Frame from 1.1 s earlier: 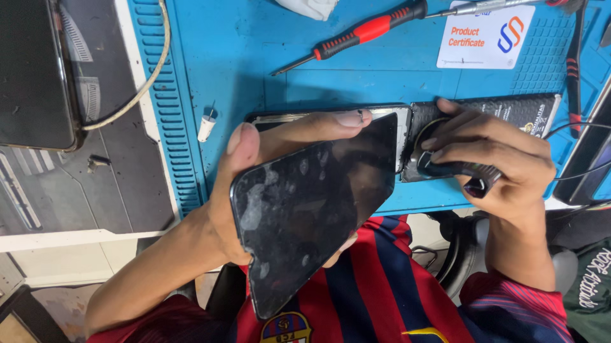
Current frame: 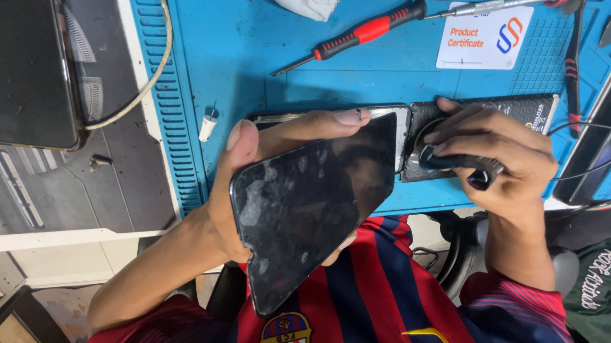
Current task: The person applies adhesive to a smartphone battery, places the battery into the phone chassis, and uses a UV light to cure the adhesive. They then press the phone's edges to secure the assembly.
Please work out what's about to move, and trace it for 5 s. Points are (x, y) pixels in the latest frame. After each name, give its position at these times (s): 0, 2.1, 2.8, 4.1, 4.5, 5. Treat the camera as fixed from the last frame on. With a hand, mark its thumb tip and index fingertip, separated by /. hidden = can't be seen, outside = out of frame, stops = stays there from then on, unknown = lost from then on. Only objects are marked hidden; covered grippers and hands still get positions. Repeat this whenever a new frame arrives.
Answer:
phone display panel with black glass and silver back: (310, 208) (313, 196) (314, 177) (302, 172) (311, 177) (305, 173)
black T-7000 glue tube: (463, 167) (449, 17) stops
small white glue cap: (208, 127) hidden (484, 88) (478, 83) (480, 89) (477, 90)
left hand: (237, 117)/(355, 128) (347, 212)/(220, 144) (347, 211)/(221, 125) (200, 116)/(307, 134) (249, 181)/(310, 117) (209, 120)/(316, 131)

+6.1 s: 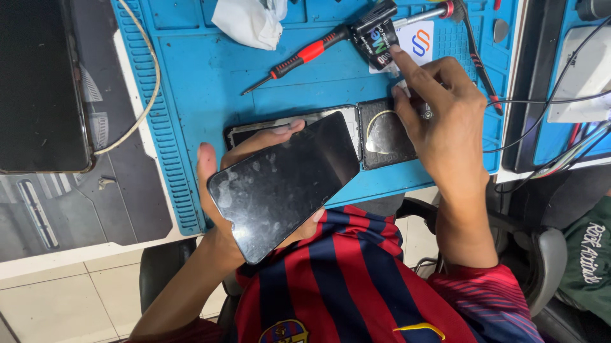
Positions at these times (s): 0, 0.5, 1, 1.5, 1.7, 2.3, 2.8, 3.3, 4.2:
phone display panel with black glass and silver back: (284, 186) (283, 187) (286, 190) (285, 193) (286, 192) (291, 197) (293, 198) (292, 197) (288, 196)
black T-7000 glue tube: (375, 38) (370, 39) (377, 41) (366, 54) stops
small white glue cap: (401, 85) (401, 80) (400, 74) (400, 68) stops
left hand: (320, 216)/(245, 133) (328, 217)/(207, 152) (329, 221)/(209, 154) (329, 211)/(208, 161) (328, 210)/(213, 153) (249, 185)/(295, 154) (206, 166)/(294, 160) (205, 168)/(298, 162) (206, 190)/(297, 170)
right hand: (396, 92)/(398, 55) (394, 74)/(384, 54) (406, 78)/(398, 53) (451, 69)/(448, 36) (459, 66)/(460, 44) (428, 82)/(413, 73) (428, 91)/(446, 83) (412, 109)/(413, 97) (398, 144)/(392, 128)

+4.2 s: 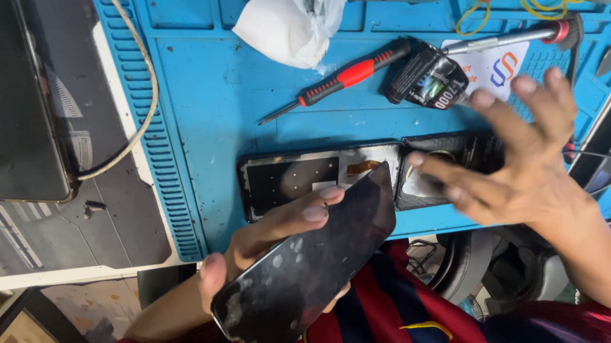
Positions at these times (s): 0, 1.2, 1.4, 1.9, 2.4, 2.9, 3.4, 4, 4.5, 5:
phone display panel with black glass and silver back: (307, 261) (311, 260) (312, 258) (305, 251) (303, 253) (303, 256) (301, 258) (300, 255) (301, 249) (305, 251)
left hand: (209, 245)/(321, 224) (202, 272)/(323, 238) (202, 260)/(321, 231) (201, 238)/(319, 216) (192, 235)/(314, 214) (197, 235)/(315, 219) (199, 240)/(315, 223) (194, 231)/(309, 216) (189, 217)/(306, 202) (329, 282)/(240, 187)
right hand: (436, 180)/(433, 159) (432, 208)/(412, 156) (444, 231)/(414, 173) (437, 243)/(408, 187) (429, 220)/(404, 153) (428, 235)/(403, 167) (427, 243)/(404, 179) (430, 257)/(401, 179) (427, 261)/(398, 189) (418, 255)/(397, 186)

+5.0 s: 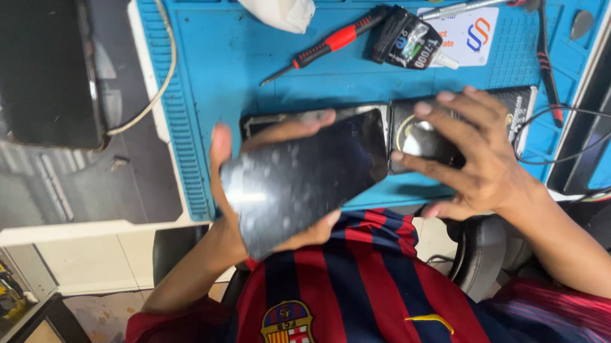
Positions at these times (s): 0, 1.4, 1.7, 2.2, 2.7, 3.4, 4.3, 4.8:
phone display panel with black glass and silver back: (302, 181) (311, 146) (309, 145) (311, 147) (307, 146) stops
left hand: (325, 221)/(247, 112) (334, 175)/(216, 71) (333, 176)/(219, 66) (337, 178)/(218, 62) (336, 179)/(215, 53) (337, 179)/(216, 52) (338, 179)/(215, 54) (334, 178)/(211, 51)
right hand: (418, 221)/(398, 158) (419, 227)/(401, 154) (411, 226)/(393, 152) (427, 214)/(407, 134) (430, 231)/(403, 153) (409, 223)/(421, 142) (388, 252)/(382, 181) (415, 254)/(417, 178)

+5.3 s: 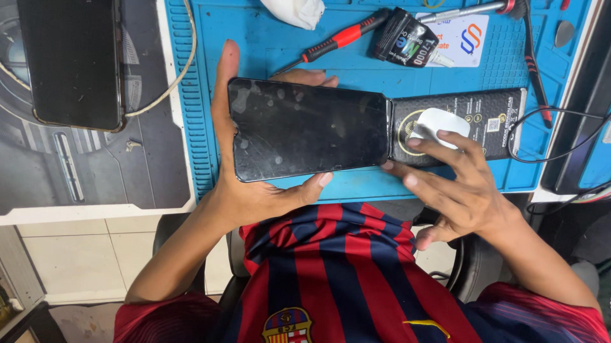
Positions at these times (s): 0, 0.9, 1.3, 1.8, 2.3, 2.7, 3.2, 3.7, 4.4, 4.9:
phone display panel with black glass and silver back: (307, 130) (306, 132) (307, 134) (306, 138) (307, 139) (307, 139) (306, 151) (302, 139) (316, 163) (308, 151)
flat black box with gold print: (457, 128) (457, 128) (476, 116) (475, 117) (484, 120) stops
thin shiny metal pry plate: (442, 129) (442, 129) (451, 109) stops
left hand: (334, 169)/(228, 36) (334, 173)/(228, 38) (332, 172)/(225, 39) (328, 174)/(225, 52) (330, 175)/(224, 55) (331, 173)/(229, 60) (329, 195)/(217, 58) (332, 178)/(197, 57) (333, 181)/(259, 122) (311, 177)/(193, 121)
right hand: (420, 252)/(410, 171) (417, 239)/(424, 154) (413, 146)/(437, 103) (433, 97)/(425, 94) (406, 167)/(398, 107) (408, 154)/(421, 142) (479, 148)/(479, 151) (490, 147)/(501, 144) (494, 145)/(512, 149) (510, 149)/(533, 156)

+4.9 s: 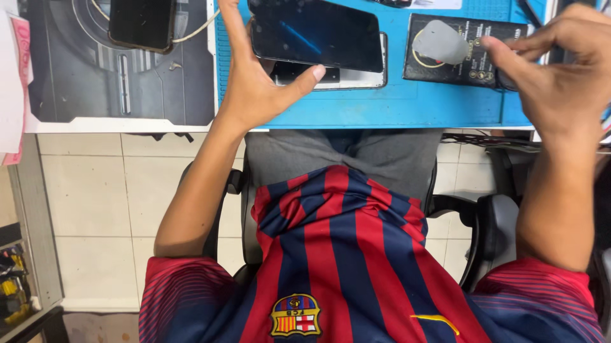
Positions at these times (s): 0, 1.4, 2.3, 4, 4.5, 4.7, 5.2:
phone display panel with black glass and silver back: (317, 31) (491, 18) (461, 55) (457, 51) stops
silver precision knife: hidden hidden hidden hidden (383, 90) (370, 95) (375, 104)
left hand: (320, 72)/outside (424, 89)/outside (412, 95)/outside (362, 117)/(352, 18) (323, 85)/outside (320, 96)/outside (324, 95)/outside
right hand: (496, 51)/(518, 49) (447, 72)/outside (476, 94)/(520, 17) unknown

